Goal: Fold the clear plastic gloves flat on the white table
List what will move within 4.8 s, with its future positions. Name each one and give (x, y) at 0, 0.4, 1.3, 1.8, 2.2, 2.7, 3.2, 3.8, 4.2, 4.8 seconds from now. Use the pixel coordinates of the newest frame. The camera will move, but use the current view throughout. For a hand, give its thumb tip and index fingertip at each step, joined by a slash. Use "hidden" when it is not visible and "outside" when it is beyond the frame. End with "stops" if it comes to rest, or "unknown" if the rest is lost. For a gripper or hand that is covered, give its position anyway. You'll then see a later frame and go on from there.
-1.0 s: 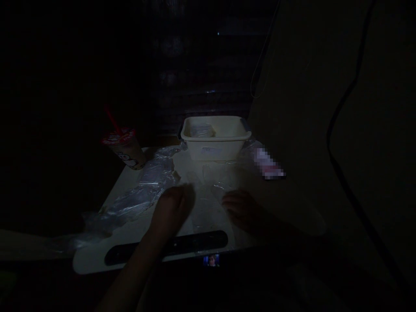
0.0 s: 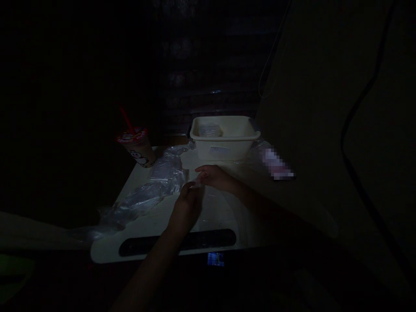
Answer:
clear plastic glove: (214, 201) (216, 202) (217, 202) (218, 202) (217, 209) stops
left hand: (197, 197)/(203, 188) (197, 197)/(199, 185) (207, 201)/(206, 186) (209, 203)/(205, 188) (209, 205)/(205, 188) (210, 205)/(202, 188) (210, 205)/(202, 189) (210, 205)/(204, 189) (210, 205)/(203, 189) (206, 203)/(205, 185)
right hand: (199, 182)/(193, 174) (206, 183)/(201, 182) (218, 190)/(214, 192) (219, 188)/(215, 187) (207, 203)/(203, 188) (213, 199)/(212, 182) (212, 198)/(210, 182) (214, 199)/(212, 183) (214, 201)/(212, 184) (227, 203)/(221, 188)

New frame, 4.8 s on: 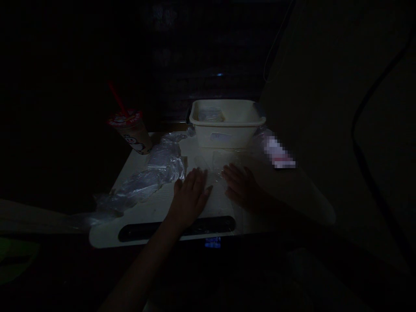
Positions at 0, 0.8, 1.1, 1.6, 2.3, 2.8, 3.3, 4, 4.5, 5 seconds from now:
left hand: (205, 191)/(204, 173) (200, 241)/(207, 231) (196, 218)/(202, 196) (202, 189)/(206, 179) (211, 195)/(209, 178) unknown
right hand: (227, 191)/(221, 176) (240, 237)/(234, 235) (247, 226)/(238, 219) (221, 180)/(218, 177) (222, 180)/(215, 170) (221, 190)/(218, 175) (240, 205)/(229, 188) (248, 232)/(235, 225) (247, 212)/(236, 210) (250, 203)/(240, 199)

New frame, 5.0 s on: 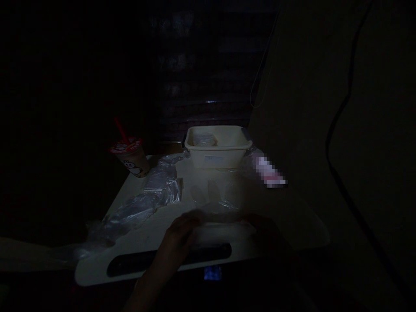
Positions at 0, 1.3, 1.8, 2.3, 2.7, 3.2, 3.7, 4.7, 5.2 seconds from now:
clear plastic glove: (218, 217) (217, 212) (217, 210) (221, 208) (221, 207) (214, 206) (216, 206) stops
left hand: (195, 230)/(202, 225) (197, 211)/(198, 203) (193, 207)/(193, 203) (214, 212)/(214, 196) (217, 213)/(210, 196) (215, 214)/(209, 196) (216, 217)/(205, 196) (215, 212)/(208, 193) (216, 212)/(209, 193)
right hand: (246, 225)/(236, 221) (237, 209)/(235, 201) (239, 207)/(235, 205) (239, 203)/(236, 204) (243, 202)/(239, 201) (215, 211)/(213, 193) (225, 208)/(225, 192) (218, 211)/(221, 191) (225, 203)/(223, 188)

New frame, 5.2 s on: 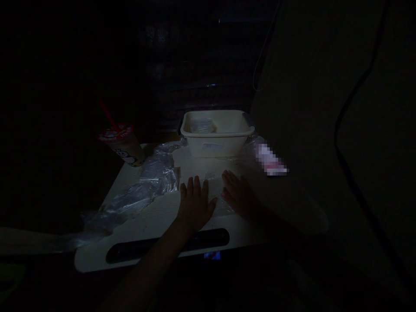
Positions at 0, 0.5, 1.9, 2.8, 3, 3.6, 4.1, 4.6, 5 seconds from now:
clear plastic glove: (216, 195) (214, 193) (212, 172) (208, 186) (210, 184) (209, 178) (213, 184) (215, 183) (204, 186)
left hand: (214, 200)/(207, 182) (215, 200)/(202, 181) (191, 167)/(193, 170) (201, 177)/(202, 176) (200, 179)/(202, 176) (195, 180)/(197, 178) (197, 181)/(201, 171) (201, 195)/(203, 179) (201, 198)/(202, 181)
right hand: (224, 192)/(222, 177) (221, 195)/(219, 180) (236, 166)/(216, 169) (226, 179)/(223, 177) (226, 177)/(225, 177) (229, 175)/(225, 176) (230, 172)/(227, 173) (200, 192)/(199, 177) (200, 200)/(202, 181)

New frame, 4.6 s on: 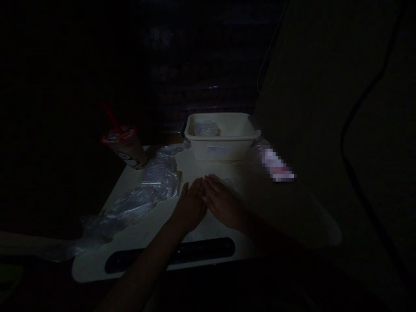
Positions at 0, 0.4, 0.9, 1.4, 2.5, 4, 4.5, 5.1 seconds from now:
clear plastic glove: (220, 188) (208, 192) (213, 192) (218, 192) (203, 189) (206, 193) (211, 195) hidden
right hand: (204, 198)/(203, 182) (204, 206)/(206, 185) (216, 200)/(220, 182) (231, 193)/(232, 183) (207, 168)/(204, 161) (211, 183)/(206, 182) (220, 181)/(211, 174) (203, 212)/(203, 190)

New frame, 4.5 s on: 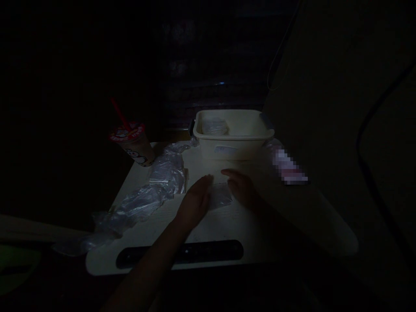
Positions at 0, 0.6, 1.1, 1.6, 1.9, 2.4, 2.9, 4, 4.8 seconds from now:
clear plastic glove: (218, 195) hidden hidden hidden hidden (217, 196) (211, 162) hidden hidden
left hand: (211, 192)/(213, 179) (221, 217)/(216, 192) unknown
right hand: (228, 181)/(219, 174) (211, 212)/(210, 189) (211, 211)/(210, 189) unknown

